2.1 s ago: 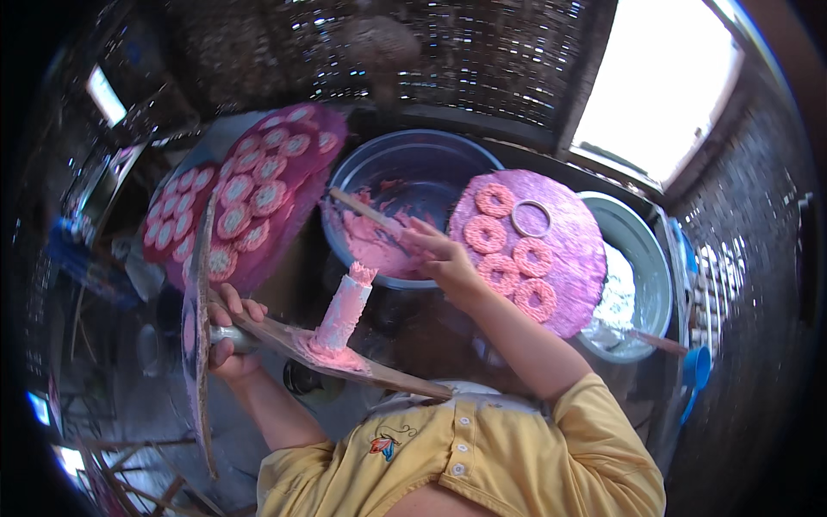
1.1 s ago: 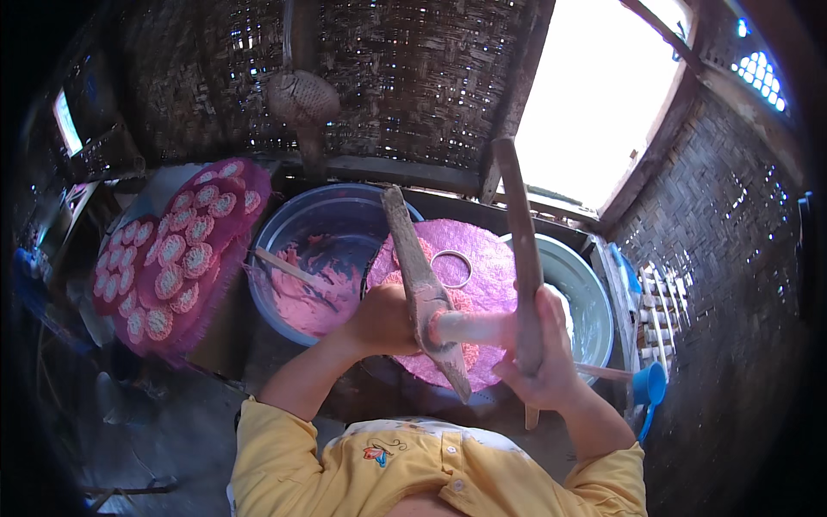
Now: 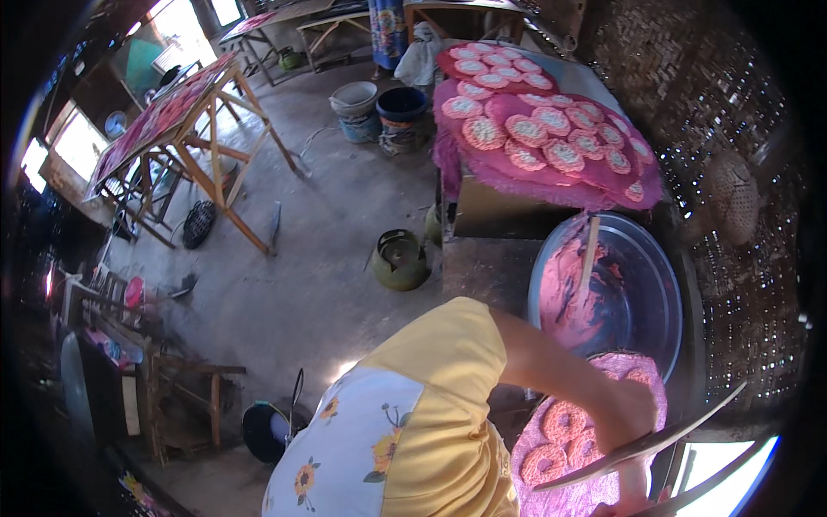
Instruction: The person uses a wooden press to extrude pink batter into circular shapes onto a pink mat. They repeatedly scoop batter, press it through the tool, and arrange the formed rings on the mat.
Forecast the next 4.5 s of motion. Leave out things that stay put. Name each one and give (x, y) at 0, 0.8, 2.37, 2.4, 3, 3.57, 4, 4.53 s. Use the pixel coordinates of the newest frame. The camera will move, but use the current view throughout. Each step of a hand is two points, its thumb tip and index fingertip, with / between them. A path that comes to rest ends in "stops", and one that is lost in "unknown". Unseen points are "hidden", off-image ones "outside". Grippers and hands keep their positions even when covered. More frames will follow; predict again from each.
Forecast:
wooden press plunger with white piston: (695, 492) (620, 295) (697, 493) (696, 490) (664, 460) (663, 459) (693, 429) (629, 289)
wooden press half with metal barrel: (642, 448) (620, 208) (664, 471) (663, 467) (645, 447) (645, 451) (693, 401) (631, 327)
left hand: (612, 455)/(618, 436) (653, 238)/(639, 206) (754, 386)/(791, 350) (753, 385)/(783, 356) (711, 325)/(717, 350) (706, 333)/(704, 358) (690, 382)/(700, 391) (633, 327)/(623, 340)
right hand: (602, 503)/(666, 516) (568, 371)/(608, 321) outside/(633, 481) outside/(635, 482) (645, 499)/(627, 478) (640, 497)/(624, 494) (662, 471)/(667, 448) (620, 444)/(617, 450)

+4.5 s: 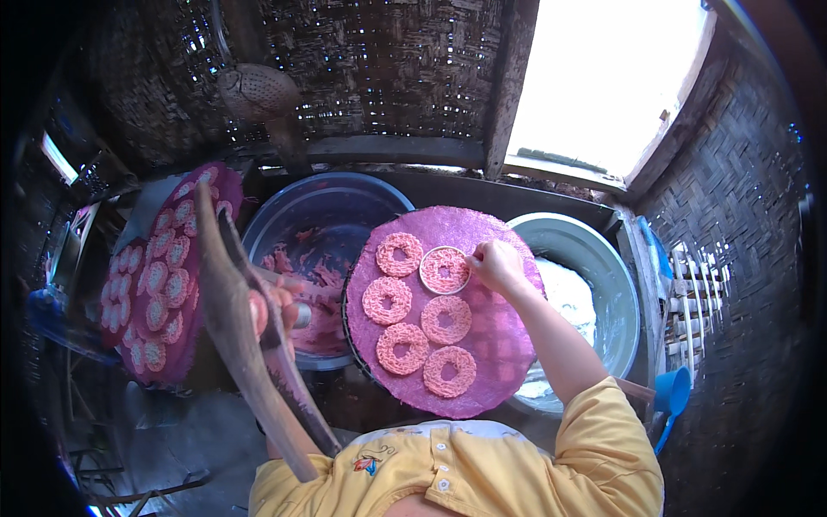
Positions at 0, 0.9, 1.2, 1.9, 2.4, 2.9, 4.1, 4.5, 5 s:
wooden press plunger with white piston: (233, 323) (246, 352) (497, 308) (569, 327) (537, 314) (519, 336) (299, 342) (300, 346) (293, 346)
wooden press half with metal barrel: (274, 317) (294, 356) (451, 307) (542, 344) (510, 322) (494, 345) (351, 379) (352, 382) (345, 383)
thin ring mold: (445, 270) (498, 351) (498, 352) (496, 353) (496, 353) (496, 353) (495, 349) (501, 308) (494, 303)
left hand: (279, 309)/(282, 331) (318, 344)/(307, 321) (470, 323)/(460, 286) (463, 201)/(505, 194) (432, 189)/(473, 184) (414, 211)/(461, 214) (343, 324)/(333, 296) (362, 350)/(350, 319) (328, 330)/(314, 301)
right hand: (469, 262)/(478, 262) (524, 335)/(532, 330) (539, 382)/(484, 376) (607, 360)/(582, 376) (576, 349)/(569, 364) (561, 377)/(551, 386) (522, 343)/(530, 345) (528, 307)/(536, 308) (519, 290)/(533, 293)

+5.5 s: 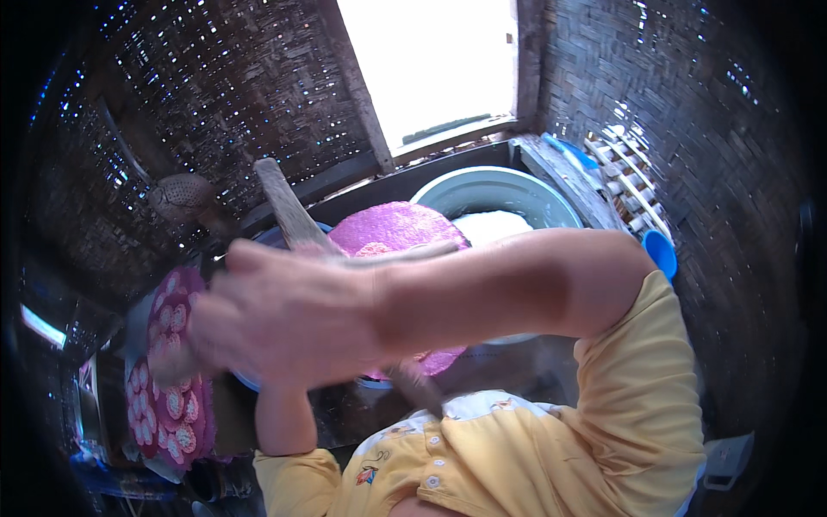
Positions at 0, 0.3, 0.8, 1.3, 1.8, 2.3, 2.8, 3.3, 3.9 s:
wooden press plunger with white piston: (339, 266) (289, 369) (198, 361) (187, 450) (227, 457) (231, 448) (240, 449) (232, 441) hidden
wooden press half with metal barrel: (308, 239) (340, 411) (197, 428) (165, 499) (191, 484) (189, 473) (195, 473) (191, 466) (242, 416)
flat wooden spatula: (257, 335) (257, 335) (257, 335) (257, 335) (269, 327) (319, 346) (320, 348) (304, 357) (287, 372)
left hand: (270, 299)/(233, 286) (315, 383)/(303, 358) (224, 437)/(179, 376) (176, 511)/(158, 486) (211, 492)/(196, 467) (213, 486)/(191, 458) (218, 489)/(201, 461) (211, 471)/(193, 449) (249, 421)/(233, 396)
right hand: (267, 319)/(254, 275) (301, 367)/(287, 287) (228, 331)/(226, 283) (215, 380)/(200, 357) (262, 325)/(279, 317) (312, 352)/(316, 346) (306, 358)/(322, 366) (300, 362)/(304, 366) (300, 376)/(304, 374)

